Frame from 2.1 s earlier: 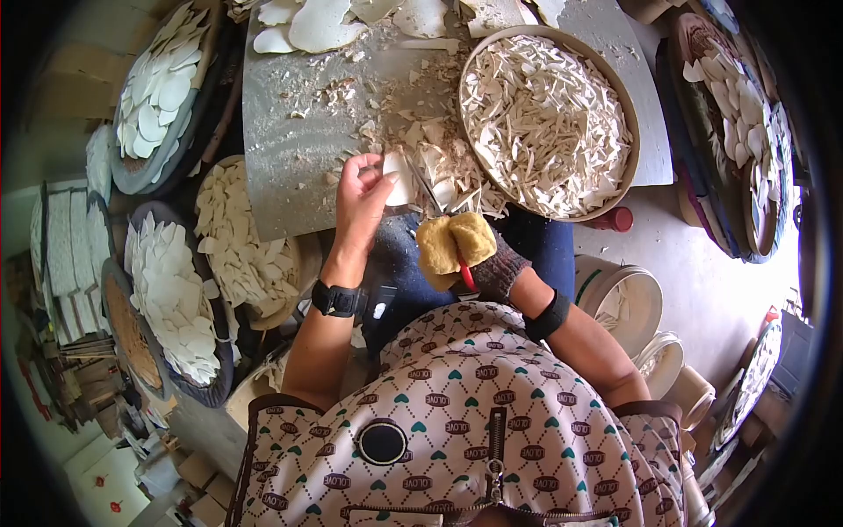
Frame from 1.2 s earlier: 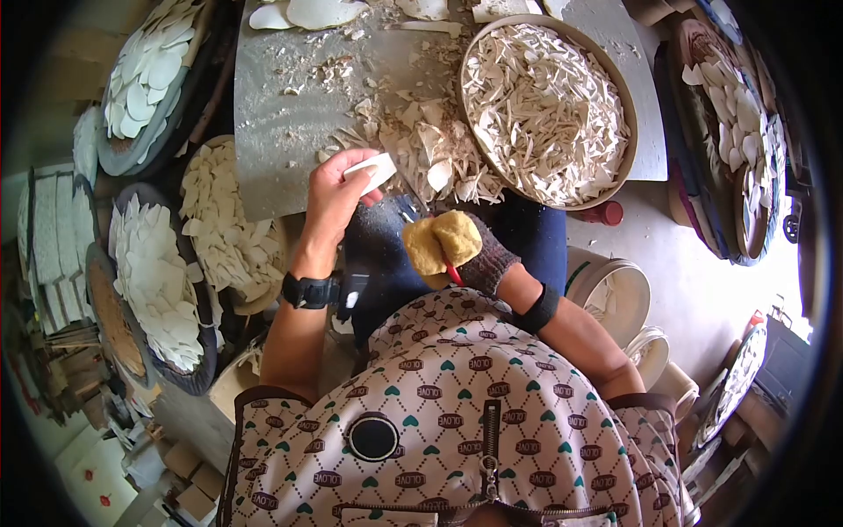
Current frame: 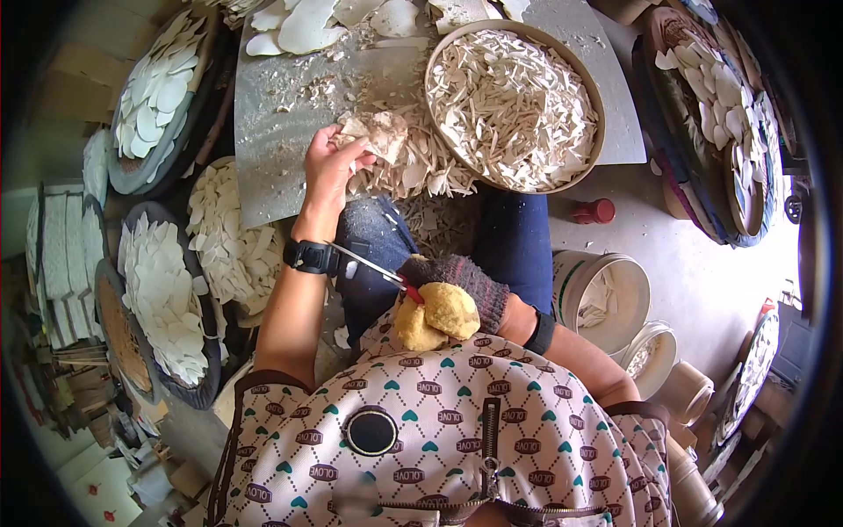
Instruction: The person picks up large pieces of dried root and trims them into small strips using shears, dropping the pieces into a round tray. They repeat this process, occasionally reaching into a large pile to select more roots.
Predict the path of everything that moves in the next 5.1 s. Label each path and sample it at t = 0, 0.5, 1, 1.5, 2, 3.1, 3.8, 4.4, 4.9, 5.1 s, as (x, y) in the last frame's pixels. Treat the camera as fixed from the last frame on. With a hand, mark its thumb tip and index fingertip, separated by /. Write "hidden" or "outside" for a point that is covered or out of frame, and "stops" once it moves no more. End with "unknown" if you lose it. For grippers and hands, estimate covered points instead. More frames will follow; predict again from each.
shears with yellow padded handles: (420, 300) (415, 301) (417, 299) (436, 235) (436, 242) (445, 238) (441, 245) (428, 253) (437, 256) (438, 255)
small root offcut: (414, 175) (416, 177) (392, 157) (392, 162) (390, 179) hidden hidden hidden hidden hidden
large angular root slice with brown streak: hidden hidden hidden hidden hidden outside (344, 6) (333, 81) (350, 79) (371, 91)
left hand: (363, 140)/(350, 126) (416, 182)/(411, 168) (386, 160)/(390, 156) (384, 166)/(383, 157) (381, 175)/(380, 170) outside (324, 22)/(316, 16) (305, 101)/(283, 81) (326, 75)/(333, 66) (362, 72)/(365, 64)
right hand: (418, 308)/(411, 285) (414, 302)/(407, 288) (413, 299)/(408, 285) (438, 241)/(426, 234) (425, 272)/(421, 258) (450, 223)/(441, 226) (443, 235)/(436, 241) (430, 249)/(422, 254) (431, 256)/(423, 254) (437, 253)/(428, 256)

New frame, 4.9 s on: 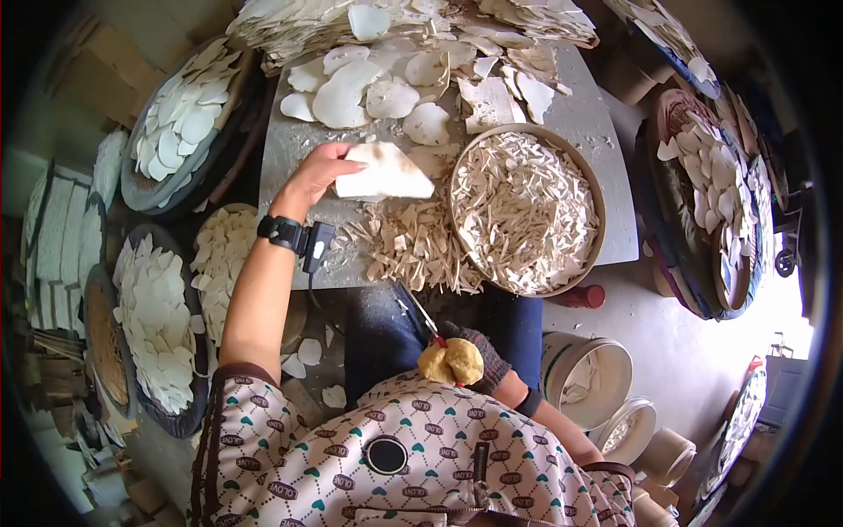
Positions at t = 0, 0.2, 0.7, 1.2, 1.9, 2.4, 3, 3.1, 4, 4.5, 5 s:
shears with yellow padded handles: (443, 347) (444, 345) (449, 342) (438, 353) (437, 351) (439, 346) (461, 318) (459, 319) (444, 307) (438, 294) (453, 307)
large angular root slice with brown streak: (385, 174) (400, 186) (384, 178) (250, 431) hidden hidden hidden hidden hidden hidden hidden
broad white root slice with jagged edges: hidden hidden hidden (358, 180) (358, 180) (347, 163) (380, 244) (385, 253) (390, 257) (387, 250) (376, 236)
left hand: (364, 167)/(370, 156) (395, 167)/(398, 156) (369, 171)/(372, 154) (240, 441)/(221, 430) (329, 222)/(330, 196) (337, 173)/(338, 164) (370, 262)/(361, 223) (376, 271)/(367, 231) (371, 266)/(369, 235) (363, 255)/(369, 234) (368, 241)/(347, 209)
right hand: (437, 346)/(430, 343) (443, 344)/(434, 345) (449, 346)/(441, 341) (438, 360)/(429, 353) (435, 358)/(428, 349) (443, 345)/(434, 341) (461, 327)/(448, 329) (466, 317)/(451, 322) (427, 337)/(421, 316) (429, 320)/(428, 306) (459, 312)/(441, 309)

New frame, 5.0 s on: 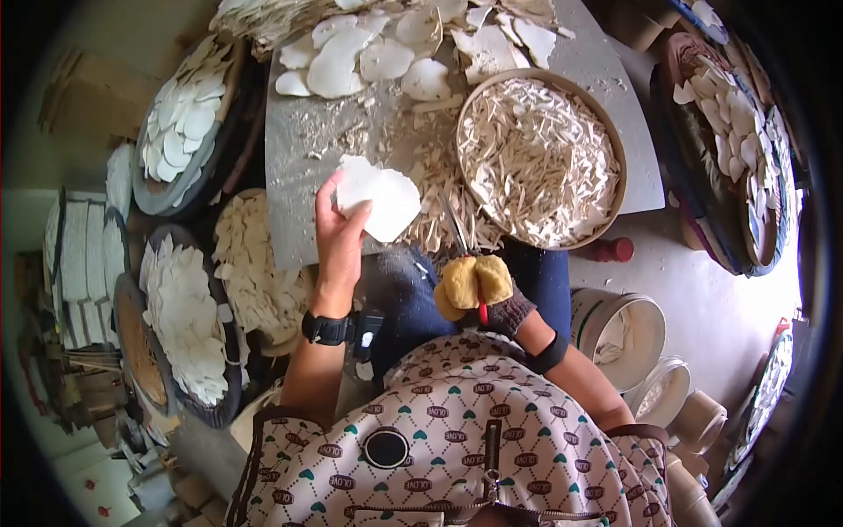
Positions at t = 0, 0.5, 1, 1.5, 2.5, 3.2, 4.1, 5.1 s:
shears with yellow padded handles: (470, 266) (468, 263) (500, 265) (526, 271) (541, 272) (548, 286) (529, 271) (527, 271)
broad white root slice with jagged edges: (378, 198) (415, 210) (465, 200) (501, 204) (520, 180) (523, 181) (487, 199) (497, 206)
left hand: (369, 203)/(345, 173) (409, 218)/(384, 190) (460, 205)/(433, 174) (501, 207)/(482, 167) (509, 193)/(516, 172) (511, 189)/(528, 186) (472, 206)/(442, 171) (487, 205)/(474, 169)
right hand: (477, 270)/(457, 269) (466, 269)/(453, 261) (483, 282)/(478, 266) (533, 269)/(522, 265) (533, 285)/(526, 277) (553, 301)/(537, 287) (528, 279)/(517, 267) (534, 272)/(520, 267)

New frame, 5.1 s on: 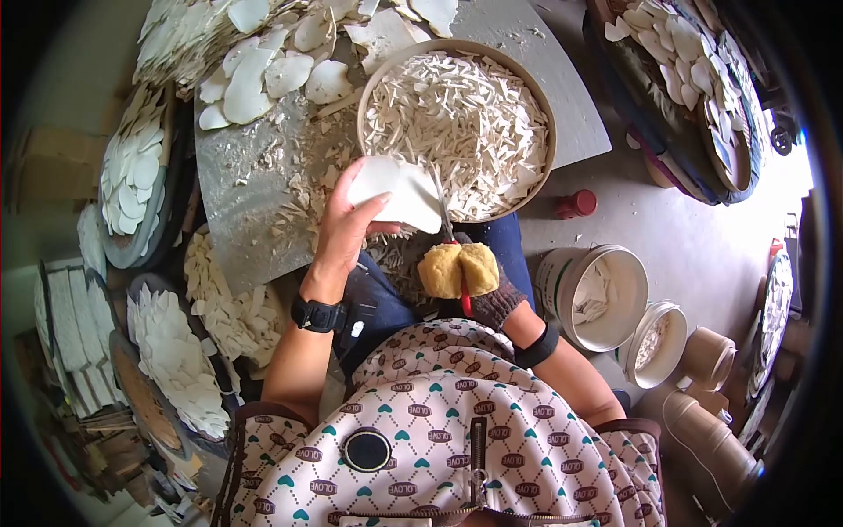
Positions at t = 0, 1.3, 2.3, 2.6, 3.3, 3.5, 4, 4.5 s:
shears with yellow padded handles: (453, 250) (460, 245) (461, 249) (452, 257) (390, 322) (403, 343) (407, 322) (405, 302)
broad white root slice with jagged edges: (399, 192) (414, 200) (404, 211) (388, 224) hidden hidden hidden hidden
round root slice with brown spot: (328, 82) (328, 82) (328, 82) (328, 82) (328, 82) (328, 82) (328, 82) (307, 89)
left hand: (385, 194)/(370, 160) (405, 196)/(396, 159) (398, 208)/(402, 170) (383, 221)/(393, 178) (183, 297)/(186, 283) (370, 207)/(378, 200) (380, 202)/(385, 195) (302, 87)/(301, 84)
right hand: (460, 250)/(444, 248) (450, 268)/(441, 250) (448, 280)/(444, 259) (440, 287)/(438, 260) (386, 343)/(376, 331) (395, 351)/(386, 342) (398, 337)/(386, 322) (397, 313)/(387, 302)

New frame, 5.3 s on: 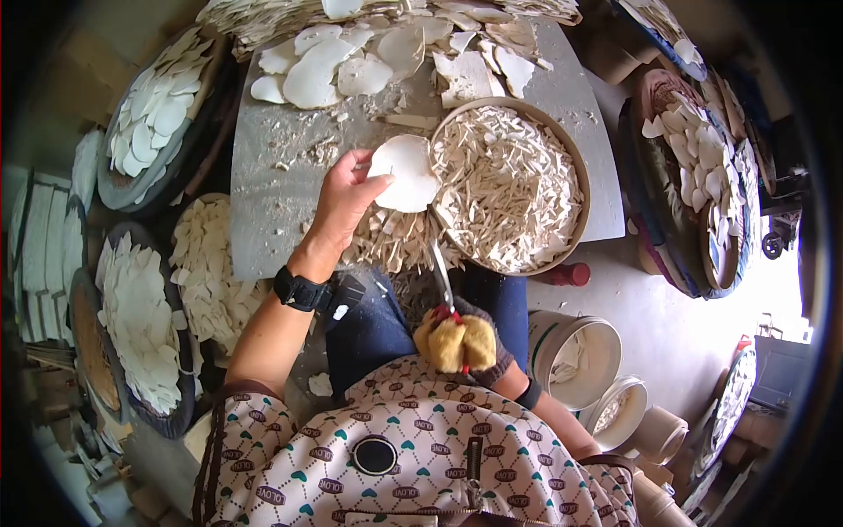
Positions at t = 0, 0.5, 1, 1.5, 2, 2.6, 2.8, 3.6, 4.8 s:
shears with yellow padded handles: (454, 320) (455, 295) (446, 293) (426, 286) (417, 276) (413, 273) (410, 275) (404, 292) (386, 344)
round root slice with brown spot: (404, 173) (418, 219) (422, 213) (401, 209) (401, 219) (398, 227) (411, 211) stops
narrow white root fragment: hidden hidden hidden hidden hidden (379, 236) (363, 234) (363, 243) hidden
left hand: (388, 176)/(379, 155) (409, 237)/(399, 200) (406, 226)/(395, 196) (385, 221)/(377, 188) (380, 226)/(378, 199) (374, 233)/(373, 212) (360, 236)/(351, 215) (361, 242)/(352, 222) (201, 282)/(197, 268)
right hand: (446, 317)/(437, 321) (452, 305)/(443, 299) (448, 303)/(438, 301) (413, 320)/(404, 301) (405, 311)/(396, 294) (399, 297)/(391, 282) (394, 302)/(386, 286) (388, 311)/(389, 300) (386, 356)/(381, 343)

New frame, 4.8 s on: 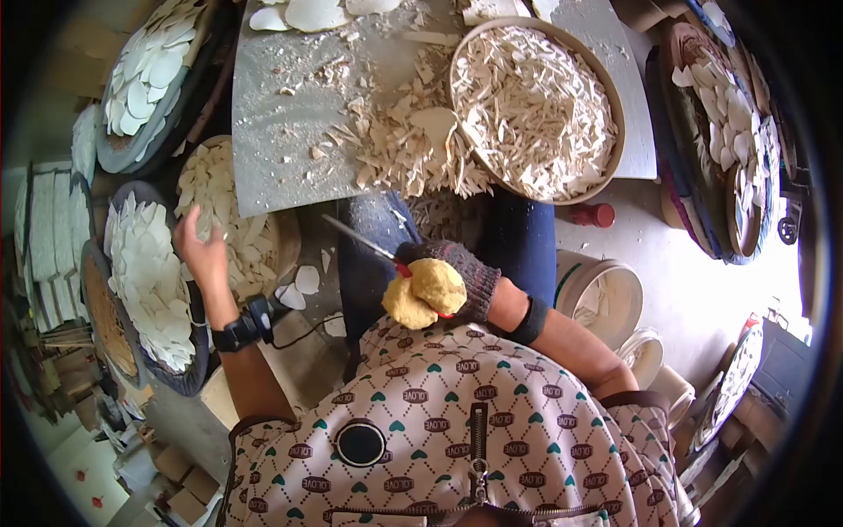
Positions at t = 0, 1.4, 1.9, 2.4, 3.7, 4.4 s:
shears with yellow padded handles: (408, 275) (432, 217) (437, 208) (435, 211) (468, 212) (426, 229)
round root slice with brown spot: (433, 125) (395, 162) (394, 154) (394, 148) (420, 132) hidden
left hand: (202, 223)/(197, 208) (391, 161)/(391, 141) (391, 156)/(373, 132) (388, 149)/(382, 125) (420, 131)/(414, 108) (171, 214)/(154, 197)
right hand: (408, 290)/(402, 274) (415, 255)/(414, 232) (423, 233)/(421, 218) (418, 241)/(418, 223) (455, 239)/(449, 224) (435, 227)/(421, 230)

